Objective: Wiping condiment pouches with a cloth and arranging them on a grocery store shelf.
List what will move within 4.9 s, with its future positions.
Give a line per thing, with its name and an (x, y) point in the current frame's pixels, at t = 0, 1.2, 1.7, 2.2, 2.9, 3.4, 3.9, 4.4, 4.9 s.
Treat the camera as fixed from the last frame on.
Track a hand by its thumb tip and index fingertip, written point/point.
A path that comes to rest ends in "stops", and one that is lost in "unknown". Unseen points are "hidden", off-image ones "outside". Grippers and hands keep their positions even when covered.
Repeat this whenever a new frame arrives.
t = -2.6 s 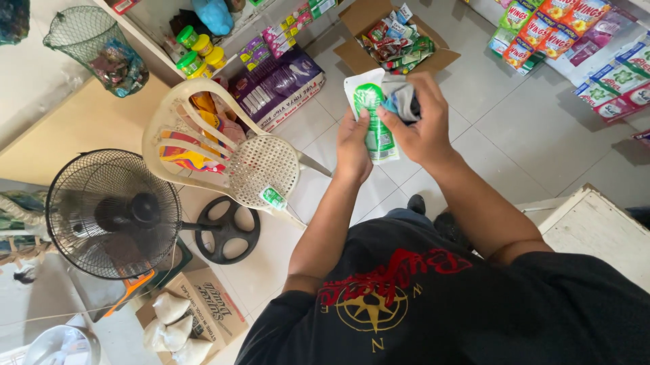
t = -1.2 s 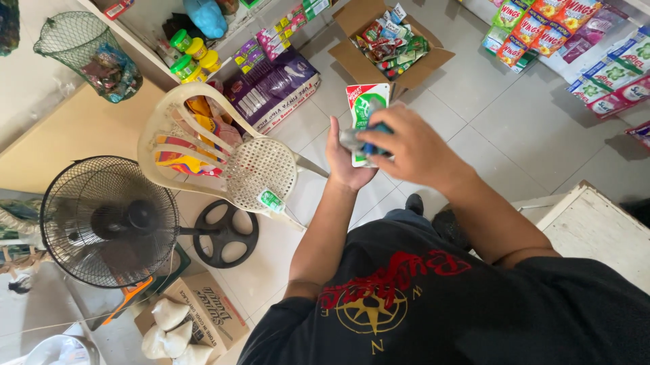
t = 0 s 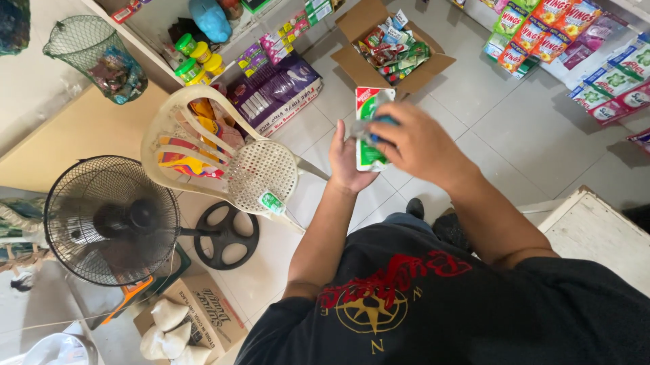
green and white vinegar pouch: (374, 129) (356, 125) (332, 118) (334, 119) (327, 121) (365, 129) (400, 83) (378, 25) outside
blue and grey cloth: (374, 130) (379, 119) (354, 161) (349, 161) (347, 155) (366, 129) (413, 64) (423, 43) outside
left hand: (336, 119)/(379, 112) (315, 119)/(364, 111) (306, 112)/(334, 85) (329, 117)/(340, 92) (328, 121)/(333, 95) (335, 127)/(368, 118) (369, 78)/(405, 71) (349, 24)/(386, 2) outside
right hand: (376, 143)/(369, 130) (373, 134)/(372, 117) (349, 178)/(348, 160) (342, 166)/(346, 155) (340, 160)/(345, 149) (359, 131)/(359, 122) (411, 74)/(411, 62) (429, 58)/(421, 49) outside

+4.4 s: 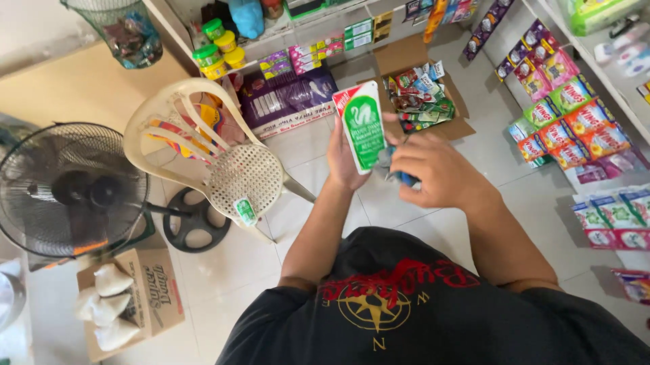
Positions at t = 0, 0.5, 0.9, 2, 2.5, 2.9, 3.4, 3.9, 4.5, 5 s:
green and white vinegar pouch: (363, 127) (330, 71) outside outside outside outside outside outside outside outside
blue and grey cloth: (396, 167) (367, 101) outside outside outside outside outside outside outside outside
left hand: (333, 116)/(378, 107) (325, 85)/(307, 40) (279, 1)/outside outside outside outside outside outside outside outside
right hand: (398, 184)/(392, 173) (350, 99)/(355, 90) outside outside outside outside outside outside outside outside

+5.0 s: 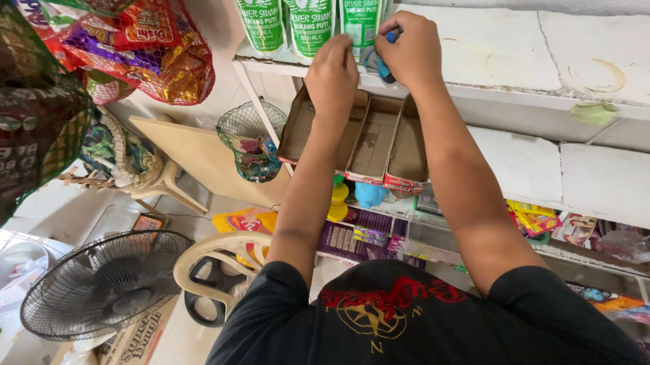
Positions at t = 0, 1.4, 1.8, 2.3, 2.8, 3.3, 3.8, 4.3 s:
blue and grey cloth: (381, 61) (420, 299) outside outside outside outside (261, 363) outside
left hand: (347, 52)/(348, 41) (392, 304)/(408, 278) outside outside outside outside (246, 328)/(225, 328) (226, 329)/(225, 332)
right hand: (380, 40)/(382, 35) (405, 288)/(413, 292) outside outside outside outside (252, 356)/(249, 335) outside/(260, 351)

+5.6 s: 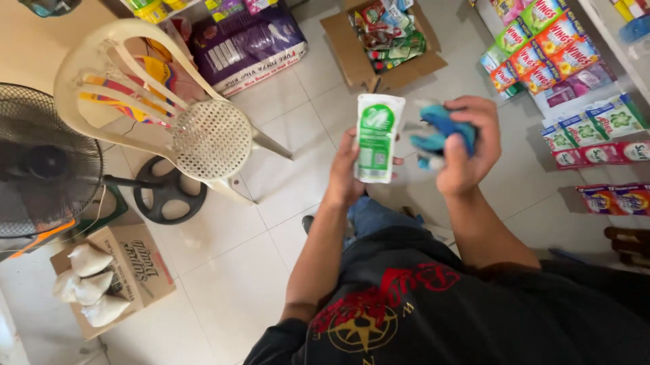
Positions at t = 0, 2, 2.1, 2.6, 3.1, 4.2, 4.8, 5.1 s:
green and white vinegar pouch: (377, 138) (392, 140) (384, 133) (350, 139) (359, 150) (361, 149) (362, 142) (366, 143)
blue and grey cloth: (443, 135) (387, 148) (381, 144) (355, 159) (361, 138) (361, 142) (356, 169) (363, 166)
left hand: (354, 144)/(365, 127) (364, 152)/(365, 130) (360, 150)/(361, 126) (317, 162)/(325, 138) (327, 164)/(338, 134) (339, 162)/(339, 133) (336, 162)/(340, 135) (343, 162)/(347, 135)

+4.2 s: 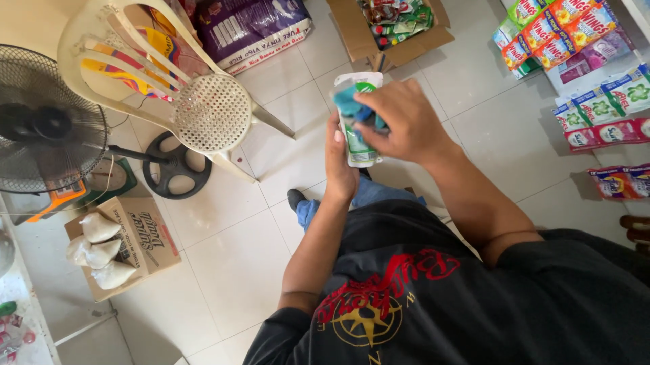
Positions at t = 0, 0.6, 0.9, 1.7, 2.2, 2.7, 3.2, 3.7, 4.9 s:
green and white vinegar pouch: (361, 120) (361, 111) (365, 112) (366, 113) (372, 121) (376, 122) (373, 123) (374, 125) (357, 121)
blue and grey cloth: (359, 107) (353, 135) (359, 133) (360, 135) (384, 106) (372, 122) (388, 93) (383, 116) (390, 137)
left hand: (338, 133)/(340, 106) (335, 132)/(340, 106) (342, 132)/(347, 106) (346, 133)/(348, 105) (352, 133)/(357, 106) (353, 136)/(358, 109) (354, 135)/(358, 107) (357, 138)/(355, 109) (354, 127)/(331, 108)
right hand: (353, 130)/(351, 104) (352, 148)/(353, 129) (358, 142)/(359, 123) (359, 147)/(360, 130) (373, 123)/(375, 103) (369, 132)/(369, 111) (376, 114)/(380, 93) (372, 131)/(378, 108) (370, 145)/(371, 114)

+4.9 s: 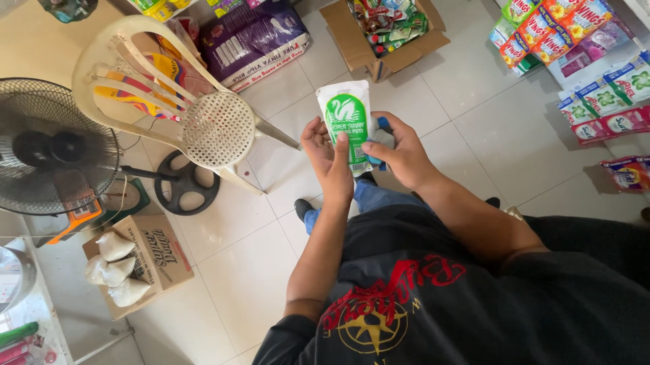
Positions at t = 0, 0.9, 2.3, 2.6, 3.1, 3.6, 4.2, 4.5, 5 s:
green and white vinegar pouch: (347, 127) (348, 129) (342, 130) (341, 130) (344, 127) (354, 127) (359, 135) stops
blue and grey cloth: (380, 140) (350, 131) (349, 166) (348, 167) (346, 164) (348, 150) (365, 128) (360, 132) (362, 121)
left hand: (345, 132)/(321, 116) (320, 134)/(353, 122) (311, 134)/(351, 114) (309, 134)/(351, 115) (310, 134)/(354, 118) (315, 137)/(355, 121) (321, 136)/(360, 123) stops
right hand: (361, 149)/(361, 119) (349, 161)/(341, 129) (348, 175)/(343, 171) (346, 176)/(341, 170) (352, 177)/(341, 166) (346, 162)/(342, 149) (355, 140)/(355, 128) (354, 144)/(354, 134) (353, 136)/(354, 125)

